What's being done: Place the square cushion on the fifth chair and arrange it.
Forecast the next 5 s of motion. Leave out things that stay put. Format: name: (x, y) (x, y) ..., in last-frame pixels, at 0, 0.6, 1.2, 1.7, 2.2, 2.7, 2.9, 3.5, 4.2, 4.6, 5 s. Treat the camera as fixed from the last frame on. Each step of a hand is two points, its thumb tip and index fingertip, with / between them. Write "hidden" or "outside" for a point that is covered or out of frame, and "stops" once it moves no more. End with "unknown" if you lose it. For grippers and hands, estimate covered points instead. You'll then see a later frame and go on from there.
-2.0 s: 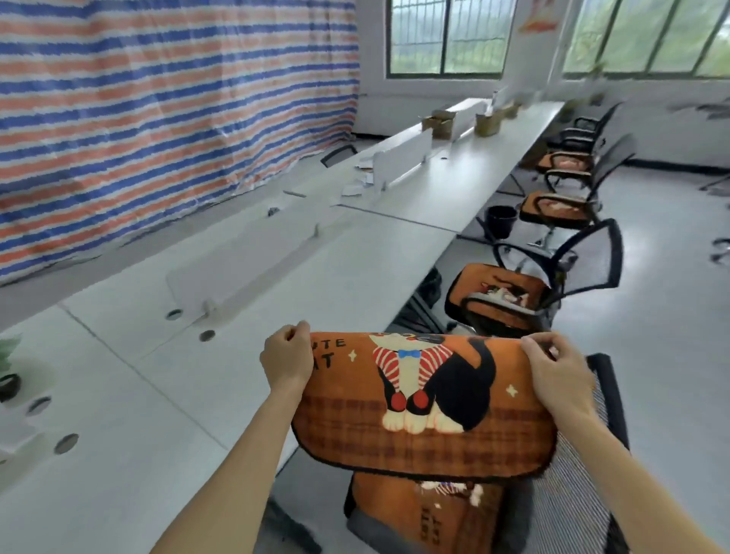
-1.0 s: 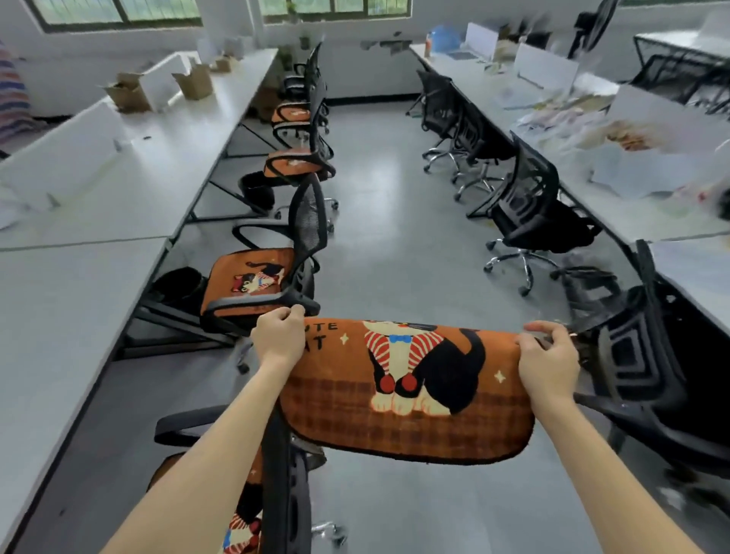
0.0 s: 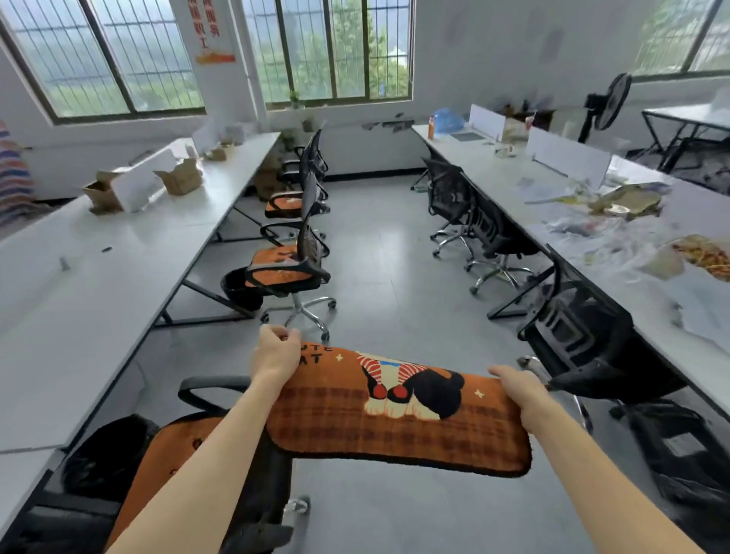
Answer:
orange square cat cushion: (401, 391) (406, 242) (376, 172) (378, 154) (364, 137) (365, 120) (364, 115) (351, 109) (332, 104) (309, 111) (303, 133)
left hand: (294, 328)/(288, 333) (337, 224)/(341, 238) (329, 157)/(331, 169) (341, 140)/(344, 151) (333, 129)/(336, 136) (339, 111)/(340, 117) (340, 106)/(341, 111) (328, 104)/(330, 110) (312, 100)/(314, 102) (291, 111)/(294, 113) (289, 139)/(291, 144)
right hand: (483, 371)/(487, 386) (464, 211)/(459, 227) (418, 154)/(418, 165) (411, 142)/(410, 147) (390, 124)/(392, 130) (388, 111)/(387, 116) (386, 106)/(386, 112) (369, 99)/(370, 104) (346, 95)/(346, 101) (314, 102)/(316, 106) (303, 124)/(306, 125)

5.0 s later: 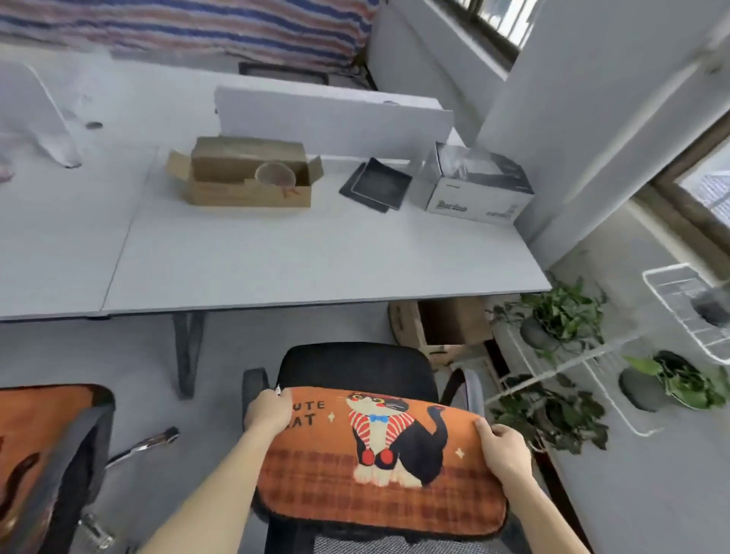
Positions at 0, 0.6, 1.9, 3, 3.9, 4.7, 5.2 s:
orange square cat cushion: (384, 445) (370, 410) (359, 419) stops
left hand: (283, 387)/(282, 399) (290, 406)/(283, 408) (291, 398)/(291, 375) (331, 374)/(324, 352) (336, 438)/(327, 410) (331, 503)/(329, 442) (338, 487)/(333, 441)
right hand: (479, 418)/(476, 443) (435, 385)/(436, 393) (405, 391)/(417, 392) (381, 371)/(390, 353) (384, 430)/(402, 407) (397, 496)/(407, 431) (395, 489)/(403, 429)

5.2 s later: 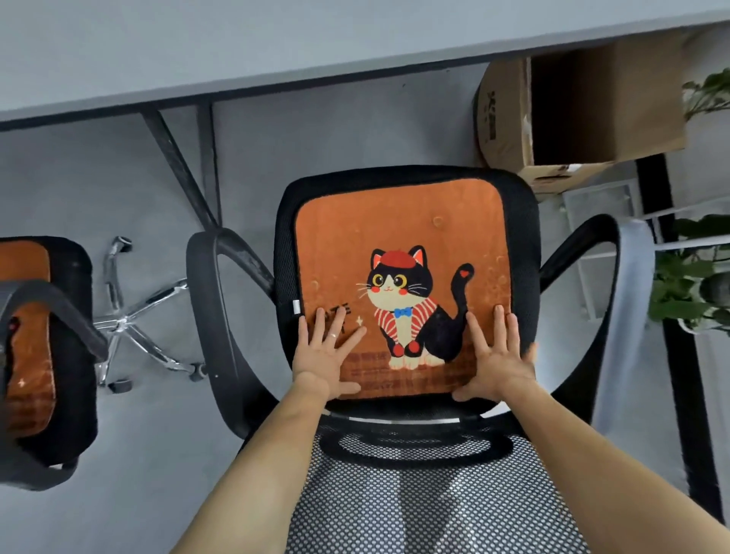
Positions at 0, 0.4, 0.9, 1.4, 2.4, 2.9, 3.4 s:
left hand: (365, 380)/(362, 320) (319, 284)/(295, 277) (301, 279)/(298, 269) (297, 263)/(294, 262) (296, 264)/(295, 265) (295, 264)/(295, 265) (298, 263)/(292, 260)
right hand: (449, 394)/(473, 311) (499, 283)/(519, 278) (511, 280)/(515, 284) (515, 276)/(518, 280) (511, 268)/(516, 273) stops

